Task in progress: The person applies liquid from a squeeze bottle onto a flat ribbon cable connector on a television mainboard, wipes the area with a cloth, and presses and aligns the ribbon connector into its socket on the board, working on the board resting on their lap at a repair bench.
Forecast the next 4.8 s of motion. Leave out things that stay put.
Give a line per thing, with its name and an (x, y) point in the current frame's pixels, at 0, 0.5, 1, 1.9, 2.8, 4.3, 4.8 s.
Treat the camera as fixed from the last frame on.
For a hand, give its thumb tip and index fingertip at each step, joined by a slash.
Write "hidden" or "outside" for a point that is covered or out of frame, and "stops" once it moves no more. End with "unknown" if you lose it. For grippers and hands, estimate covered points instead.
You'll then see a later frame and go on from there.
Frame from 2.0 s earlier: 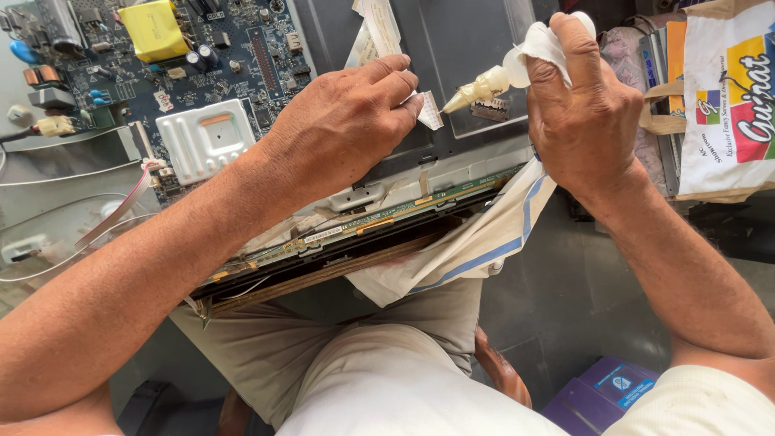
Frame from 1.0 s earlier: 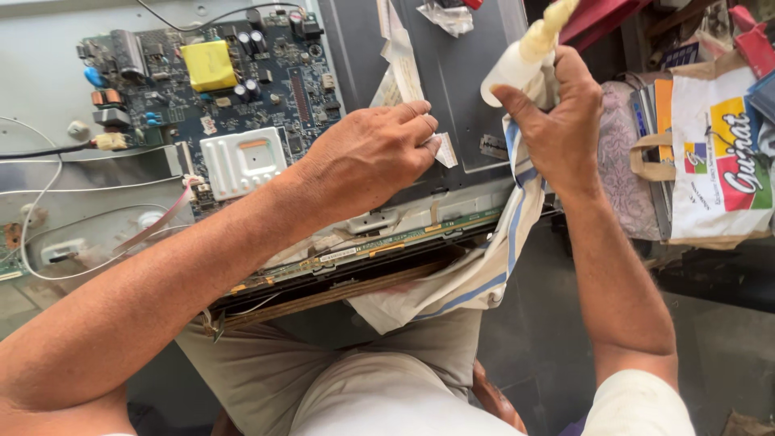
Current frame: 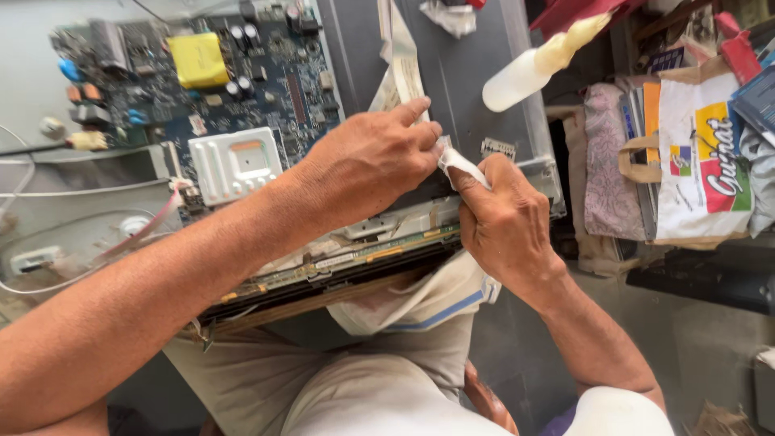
white flat ribbon cable: (406, 73) (406, 74) (403, 75) (398, 75) (391, 78) stops
left hand: (410, 162)/(426, 145) (412, 164)/(419, 156) (413, 161)/(414, 156) (413, 158)/(417, 150) (407, 156)/(416, 142) stops
right hand: (470, 193)/(453, 162) (475, 185)/(460, 152) (473, 171)/(457, 136) (471, 167)/(458, 131) (469, 161)/(453, 136) (468, 154)/(450, 125) (470, 158)/(450, 132)

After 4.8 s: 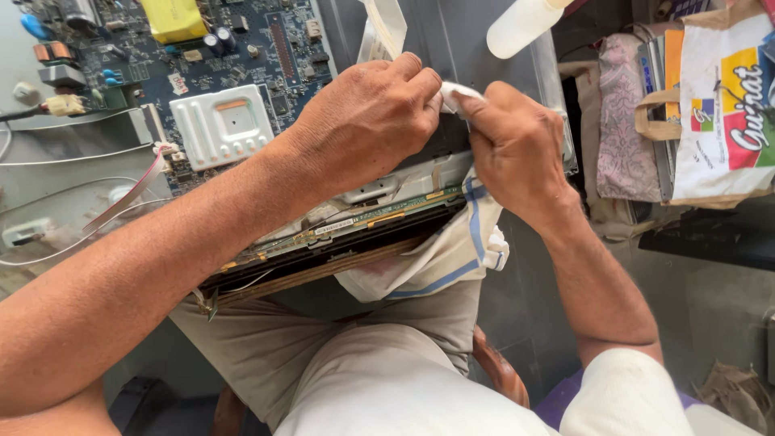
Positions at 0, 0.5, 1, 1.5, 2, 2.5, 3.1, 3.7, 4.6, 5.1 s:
left hand: (412, 108)/(416, 93) (414, 114)/(414, 103) (403, 118)/(407, 109) (416, 111)/(421, 90) (417, 107)/(418, 88) (419, 109)/(424, 88) (417, 108)/(418, 90) (416, 108)/(417, 91) (418, 106)/(418, 87) (423, 108)/(428, 84)
right hand: (475, 115)/(452, 86) (475, 121)/(454, 97) (475, 116)/(457, 88) (478, 112)/(460, 82) (477, 114)/(459, 91) (477, 110)/(460, 88) (486, 110)/(468, 84) (488, 113)/(466, 88) (485, 103)/(467, 79) (478, 110)/(460, 85)

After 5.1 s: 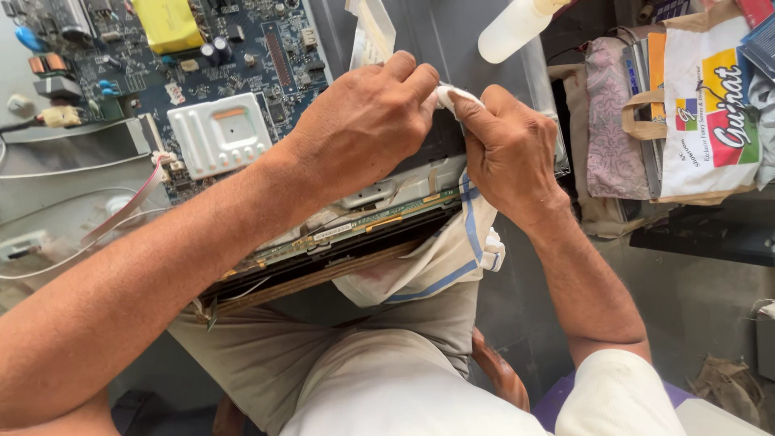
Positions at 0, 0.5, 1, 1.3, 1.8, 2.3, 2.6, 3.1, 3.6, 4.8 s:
right hand: (470, 114)/(452, 90) (475, 116)/(457, 86) (472, 111)/(458, 78) (471, 115)/(452, 84) (468, 108)/(452, 79) (471, 105)/(452, 75) (470, 104)/(451, 76) (470, 105)/(451, 75) (469, 102)/(451, 79) (462, 103)/(440, 75)

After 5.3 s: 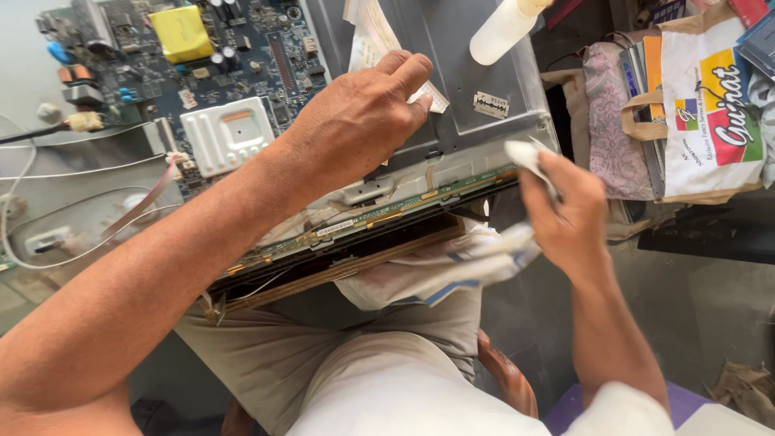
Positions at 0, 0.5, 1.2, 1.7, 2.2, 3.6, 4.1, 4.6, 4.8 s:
metal razor blade: (490, 104) (490, 104) (499, 102) (510, 89) (483, 98) (455, 85) (451, 92) stops
white flat ribbon cable: (378, 33) (372, 36) (376, 42) (372, 44) (369, 36) (365, 42) (367, 51) stops
left hand: (405, 115)/(416, 97) (387, 116)/(417, 95) (382, 130)/(420, 98) (388, 124)/(424, 93) (397, 125)/(421, 90) stops
right hand: (528, 176)/(524, 158) (544, 167)/(569, 163) (503, 100)/(520, 83) (504, 101)/(520, 87) (479, 108)/(486, 83) (457, 99)/(458, 93) (455, 100)/(458, 97) stops

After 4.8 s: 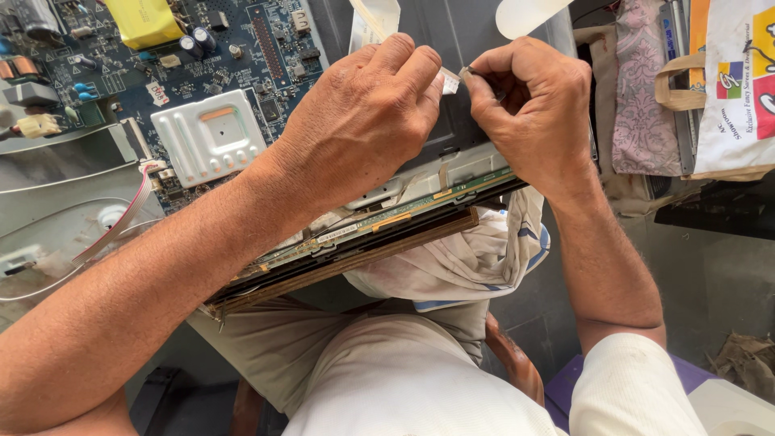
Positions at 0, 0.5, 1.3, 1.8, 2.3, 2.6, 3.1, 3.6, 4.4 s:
right hand: (471, 77)/(477, 76) (474, 74)/(480, 76) (474, 73)/(479, 73) (470, 70)/(475, 69) (469, 70)/(475, 69) (470, 69)/(476, 67) (474, 67)/(478, 67) (469, 65)/(476, 63) (465, 64)/(472, 62)

